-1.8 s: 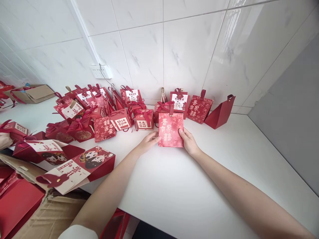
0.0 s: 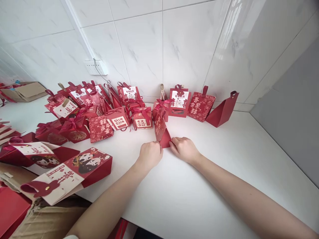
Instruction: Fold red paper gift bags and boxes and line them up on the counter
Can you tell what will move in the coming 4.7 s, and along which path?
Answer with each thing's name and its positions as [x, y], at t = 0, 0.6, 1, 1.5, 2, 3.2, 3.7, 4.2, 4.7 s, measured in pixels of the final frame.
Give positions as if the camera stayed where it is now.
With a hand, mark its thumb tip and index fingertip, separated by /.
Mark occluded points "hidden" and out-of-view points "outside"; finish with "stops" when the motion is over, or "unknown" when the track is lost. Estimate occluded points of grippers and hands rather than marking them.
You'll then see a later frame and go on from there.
left hand: [161, 145]/[158, 149] [163, 146]/[160, 146] [164, 141]/[161, 143] [164, 144]/[161, 146] [159, 146]/[156, 149] [166, 143]/[159, 149] [166, 132]/[162, 134] [163, 141]/[160, 144] [163, 141]/[160, 143]
right hand: [171, 142]/[174, 146] [172, 142]/[179, 147] [172, 139]/[176, 142] [169, 142]/[176, 145] [171, 145]/[177, 149] [172, 143]/[176, 147] [171, 132]/[173, 135] [174, 138]/[175, 139] [174, 140]/[176, 141]

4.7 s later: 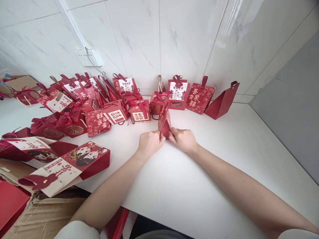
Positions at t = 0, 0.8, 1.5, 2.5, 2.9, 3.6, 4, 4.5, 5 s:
left hand: [160, 135]/[157, 137] [158, 133]/[156, 134] [159, 132]/[156, 135] [157, 129]/[155, 128] [157, 133]/[154, 130] [155, 135]/[153, 132] [155, 134]/[153, 132] [154, 134]/[153, 133] [144, 132]/[144, 122]
right hand: [171, 133]/[173, 135] [167, 136]/[171, 139] [167, 138]/[171, 140] [176, 127]/[177, 127] [177, 129]/[178, 128] [176, 133]/[176, 131] [175, 132]/[176, 131] [175, 135]/[177, 134] [187, 123]/[182, 123]

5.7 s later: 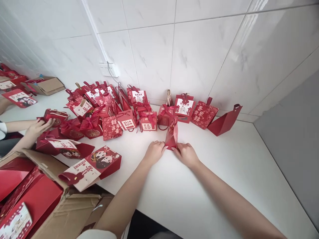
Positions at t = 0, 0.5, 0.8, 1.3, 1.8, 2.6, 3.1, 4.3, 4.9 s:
red floral gift bag with gold characters: [172, 135] [170, 134] [171, 136] [170, 137] [169, 137] [169, 141] stops
red and cream gift bag with cartoon couple: [95, 167] [95, 167] [95, 167] [117, 154] [129, 145] [147, 132] stops
red and cream gift bag with cartoon couple: [67, 148] [67, 148] [67, 148] [67, 148] [67, 148] [67, 148] [67, 148] [81, 148] [132, 147]
left hand: [167, 146]/[164, 147] [164, 147]/[164, 148] [138, 162]/[135, 148] [115, 168]/[109, 145] unknown
right hand: [173, 147]/[177, 150] [173, 146]/[175, 148] [174, 148]/[177, 151] [174, 148]/[176, 152] [174, 147]/[176, 152] [182, 143]/[184, 134] [178, 144]/[175, 138] [188, 140]/[185, 146] [188, 139]/[185, 146]

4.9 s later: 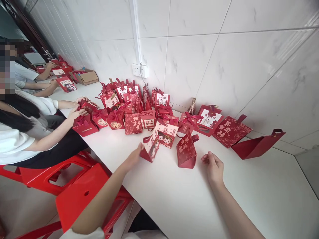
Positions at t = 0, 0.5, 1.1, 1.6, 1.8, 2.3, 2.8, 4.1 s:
red and cream gift bag with cartoon couple: [151, 145] [177, 159] stops
red floral gift bag with gold characters: [133, 123] [134, 123] [138, 131] [149, 136] stops
large empty cardboard box: hidden hidden hidden [40, 192] [40, 192] [40, 192] [17, 230] [14, 234]
left hand: [143, 144]/[149, 142] [139, 134]/[136, 124] [137, 125]/[138, 122] [149, 130]/[148, 130] [149, 123]/[148, 124] [111, 160]/[94, 147] [96, 216]/[94, 217] [113, 204]/[109, 209]

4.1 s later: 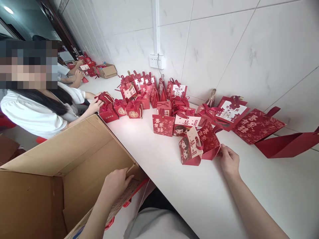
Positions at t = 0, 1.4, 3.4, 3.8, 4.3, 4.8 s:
red floral gift bag with gold characters: [209, 141] [209, 141] [212, 134] [209, 138] stops
red and cream gift bag with cartoon couple: [191, 147] [191, 147] [273, 150] [277, 135] [285, 132] [285, 132]
large empty cardboard box: [67, 179] [130, 128] stops
left hand: [131, 175]/[128, 180] [164, 150]/[159, 140] [212, 123]/[205, 127] [203, 136]/[196, 130] [204, 136]/[198, 130] [199, 137]/[193, 133]
right hand: [222, 145]/[218, 152] [222, 143]/[216, 150] [316, 149]/[301, 150] [303, 132]/[303, 128] [229, 138]/[228, 138] [228, 145]/[231, 148]

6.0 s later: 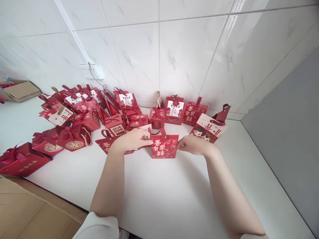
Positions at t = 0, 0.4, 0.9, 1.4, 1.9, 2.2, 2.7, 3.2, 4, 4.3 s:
left hand: [154, 143]/[151, 144] [160, 136]/[157, 143] [160, 135]/[153, 142] [164, 140]/[156, 144] [166, 140]/[154, 145] [166, 141]/[155, 144] [163, 139]/[162, 139] [165, 131]/[157, 140] [160, 138]/[161, 139] [160, 138]/[159, 141]
right hand: [182, 149]/[180, 152] [180, 136]/[174, 137] [174, 138]/[168, 139] [173, 138]/[167, 140] [171, 138]/[167, 142] [173, 137]/[171, 138] [172, 136]/[170, 138] [173, 136]/[171, 140] [170, 138]/[167, 141] [170, 138]/[169, 142]

